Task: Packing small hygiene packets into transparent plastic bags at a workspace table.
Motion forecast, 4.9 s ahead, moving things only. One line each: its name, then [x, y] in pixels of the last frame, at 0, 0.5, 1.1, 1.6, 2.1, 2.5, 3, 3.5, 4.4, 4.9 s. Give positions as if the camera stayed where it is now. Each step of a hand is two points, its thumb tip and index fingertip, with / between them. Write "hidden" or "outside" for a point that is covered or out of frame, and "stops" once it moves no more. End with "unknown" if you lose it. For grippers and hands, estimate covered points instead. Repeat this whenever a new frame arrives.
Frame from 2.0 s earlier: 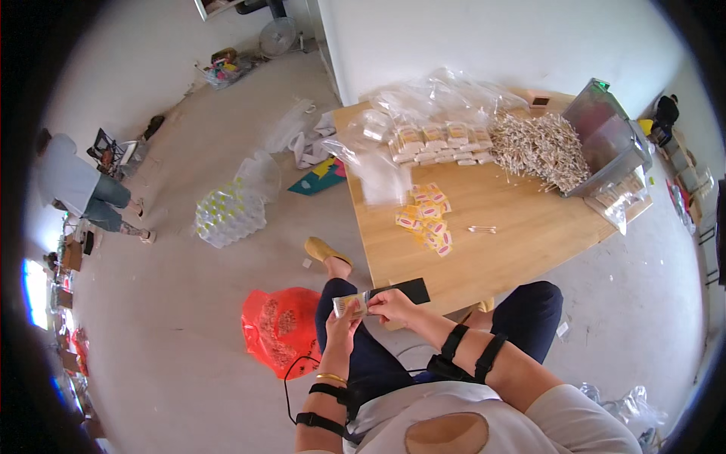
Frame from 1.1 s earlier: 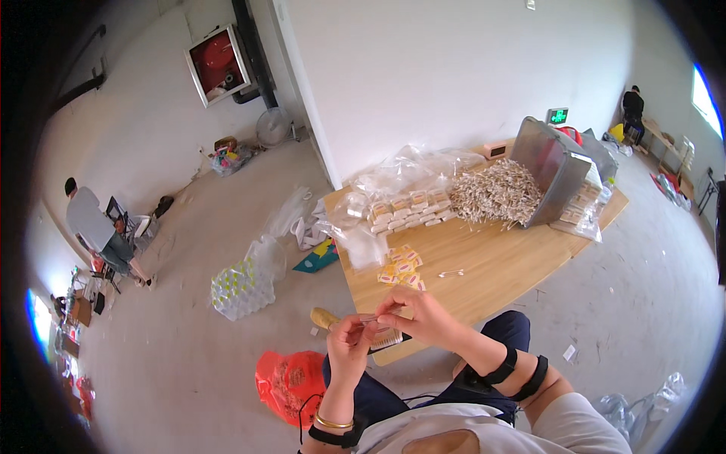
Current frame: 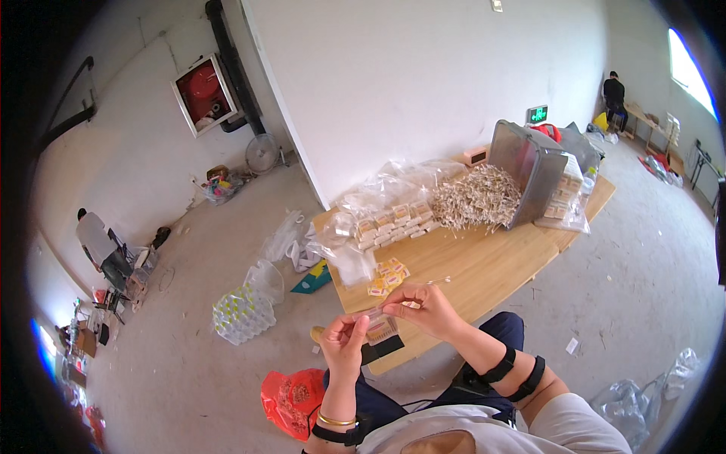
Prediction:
small cotton swab packet with yellow label: [378, 327] [390, 322] [399, 343] [403, 346] [405, 327] [402, 325] [418, 260] [425, 210] hidden hidden
large transparent plastic bag: hidden hidden hidden hidden hidden hidden hidden hidden [361, 194] [395, 273]
left hand: [363, 320]/[363, 317] [379, 311]/[375, 310] [402, 333]/[395, 339] [403, 341]/[393, 345] [413, 342]/[411, 337] [398, 330]/[401, 326] [390, 298]/[388, 297] [388, 328]/[387, 329] [380, 327]/[378, 324] [367, 294]/[376, 288]
right hand: [387, 309]/[386, 307] [392, 306]/[392, 302] [406, 334]/[417, 332] [408, 342]/[419, 339] [404, 307]/[409, 308] [397, 305]/[403, 305] [422, 263]/[423, 267] [427, 204]/[434, 198] [373, 200]/[370, 196] [423, 249]/[415, 246]

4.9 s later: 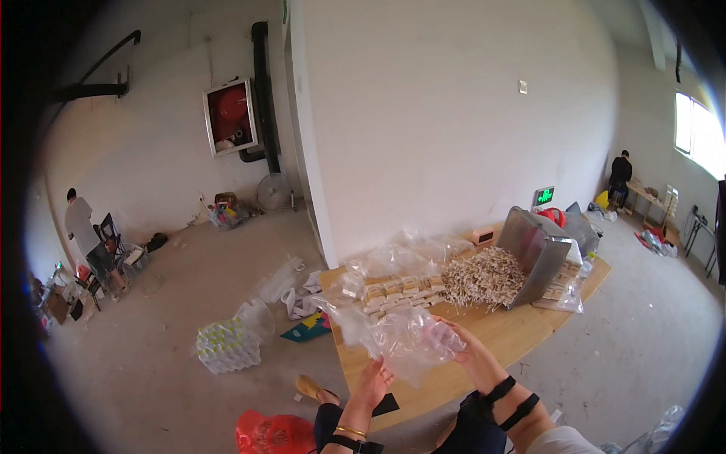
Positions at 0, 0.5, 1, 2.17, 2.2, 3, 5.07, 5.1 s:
large transparent plastic bag: [403, 340] [394, 371] [388, 388] [403, 372] [404, 371] [333, 404] [325, 424] [327, 423]
left hand: [372, 357]/[379, 352] [390, 376]/[388, 376] [366, 382]/[361, 381] [470, 424]/[454, 426] [468, 424]/[453, 426] [321, 389]/[311, 391] [315, 411]/[307, 414] [314, 412]/[307, 416]
right hand: [434, 323]/[427, 319] [453, 336]/[448, 338] [426, 375]/[429, 369] [401, 364]/[390, 355] [403, 374]/[392, 364] [432, 320]/[432, 319] [438, 388]/[442, 373] [439, 382]/[444, 368]

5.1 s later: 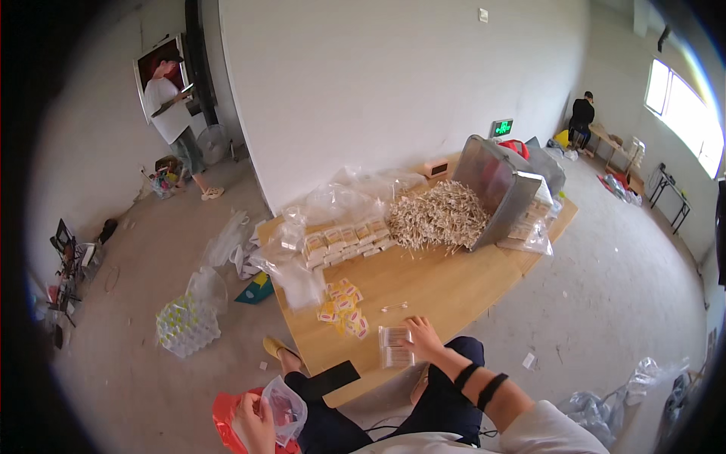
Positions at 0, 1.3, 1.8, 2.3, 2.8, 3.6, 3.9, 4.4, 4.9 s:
large transparent plastic bag: [282, 411] [265, 364] [341, 379] [381, 394] [395, 386] [395, 383] [399, 387] [390, 401] [395, 404]
pair of cotton swab packets: [396, 347] [296, 375] [290, 375] [323, 398] [338, 390] [345, 384] [348, 382] [341, 404] [339, 407]
left hand: [266, 401]/[261, 407] [360, 382]/[355, 378] [407, 420]/[390, 398] [309, 347]/[340, 352] [316, 370]/[337, 373] [333, 369]/[352, 365] [336, 363]/[358, 357] [323, 361]/[349, 350] [313, 375]/[345, 365]
right hand: [399, 340]/[402, 323] [317, 388]/[307, 371] [315, 389]/[303, 361] [356, 416]/[332, 385] [370, 402]/[347, 387] [369, 391]/[362, 375] [375, 412]/[360, 396] [364, 406]/[346, 396] [369, 414]/[360, 388]

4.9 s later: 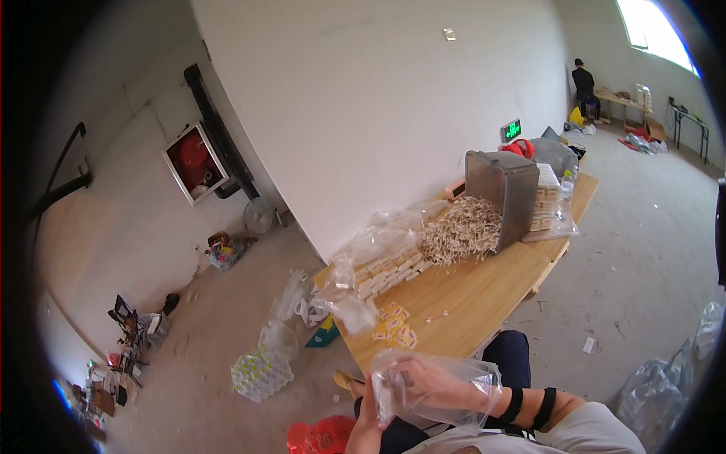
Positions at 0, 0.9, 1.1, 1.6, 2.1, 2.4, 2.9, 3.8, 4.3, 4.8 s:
large transparent plastic bag: [433, 388] [446, 394] [447, 395] [446, 397] [439, 396] [409, 391] [402, 389] [409, 377] [415, 364] [404, 387]
pair of cotton swab packets: [386, 395] [401, 401] [400, 401] [396, 403] [387, 404] [372, 401] [367, 395] hidden hidden [377, 395]
small cotton swab packet with yellow label: hidden hidden hidden hidden hidden hidden [409, 253] [412, 256] [442, 305] [467, 342]
left hand: [365, 374]/[393, 364] [412, 401]/[410, 373] [413, 402]/[410, 373] [405, 405]/[413, 382] [386, 385]/[400, 375] [363, 384]/[373, 377] [360, 374]/[370, 369] [360, 373]/[367, 367] [373, 360]/[378, 351] [371, 381]/[379, 381]
right hand: [407, 393]/[396, 370] [411, 390]/[399, 376] [414, 386]/[405, 368] [407, 401]/[394, 373] [410, 405]/[388, 372] [407, 398]/[389, 378] [441, 295]/[442, 292] [415, 258]/[429, 257] [453, 315]/[454, 303] [468, 347]/[471, 342]

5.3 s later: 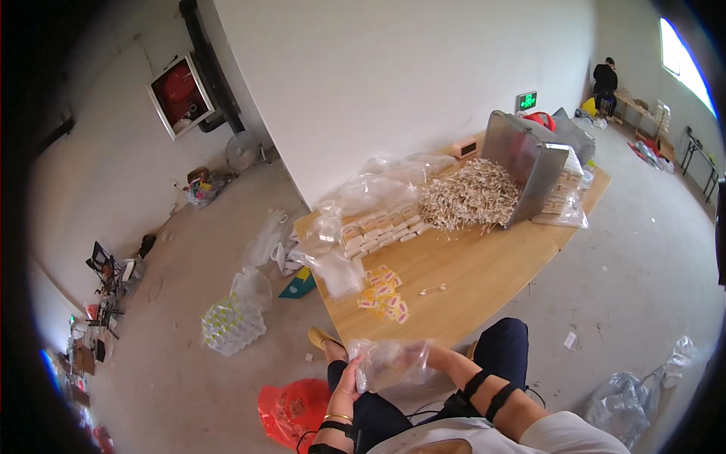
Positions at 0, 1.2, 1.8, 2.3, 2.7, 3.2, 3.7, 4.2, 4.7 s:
large transparent plastic bag: [389, 364] [394, 349] [394, 348] [394, 345] [391, 351] [389, 352] [389, 351] [390, 349] [400, 347]
small cotton swab packet with yellow label: [386, 361] [378, 340] [378, 340] [375, 338] [372, 336] [371, 336] [369, 337] [369, 338] hidden
left hand: [359, 354]/[369, 352] [382, 355]/[369, 328] [385, 355]/[374, 329] [391, 358]/[391, 332] [383, 366]/[392, 340] [379, 341]/[376, 332] [370, 332]/[358, 314] [370, 354]/[358, 325] [378, 352]/[380, 329]
right hand: [398, 362]/[393, 356] [385, 350]/[388, 346] [385, 356]/[382, 347] [383, 350]/[379, 339] [383, 351]/[381, 339] [381, 353]/[381, 343] [379, 352]/[374, 342] [379, 348]/[380, 342] [386, 356]/[385, 351]

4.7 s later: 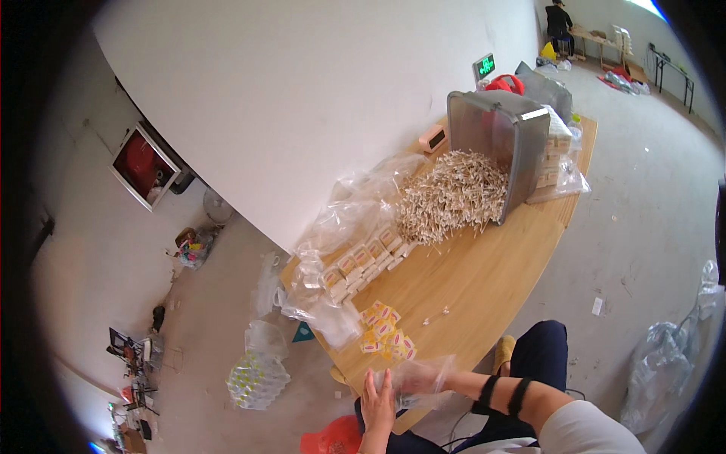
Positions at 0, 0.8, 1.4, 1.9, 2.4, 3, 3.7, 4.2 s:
large transparent plastic bag: [415, 382] [417, 385] [419, 383] [418, 379] [420, 381] [417, 377] [394, 396] [389, 406]
small cotton swab packet with yellow label: [362, 257] [347, 270] [333, 268] [444, 305] [405, 314] [443, 368] [404, 390] [375, 403]
small cotton swab packet with yellow label: hidden hidden [347, 282] [412, 318] [412, 318] [447, 373] [406, 397] [375, 411]
left hand: [394, 394]/[388, 372] [402, 394]/[391, 376] [403, 391]/[394, 372] [401, 390]/[391, 370] [402, 390]/[392, 370] [398, 388]/[389, 368] [387, 403]/[372, 384] [414, 428]/[403, 411]
right hand: [403, 395]/[401, 389] [346, 271]/[363, 260] [339, 274]/[351, 265] [442, 306]/[452, 300] [419, 319]/[424, 307] [438, 376]/[441, 366] [402, 361]/[393, 362] [387, 388]/[379, 385]

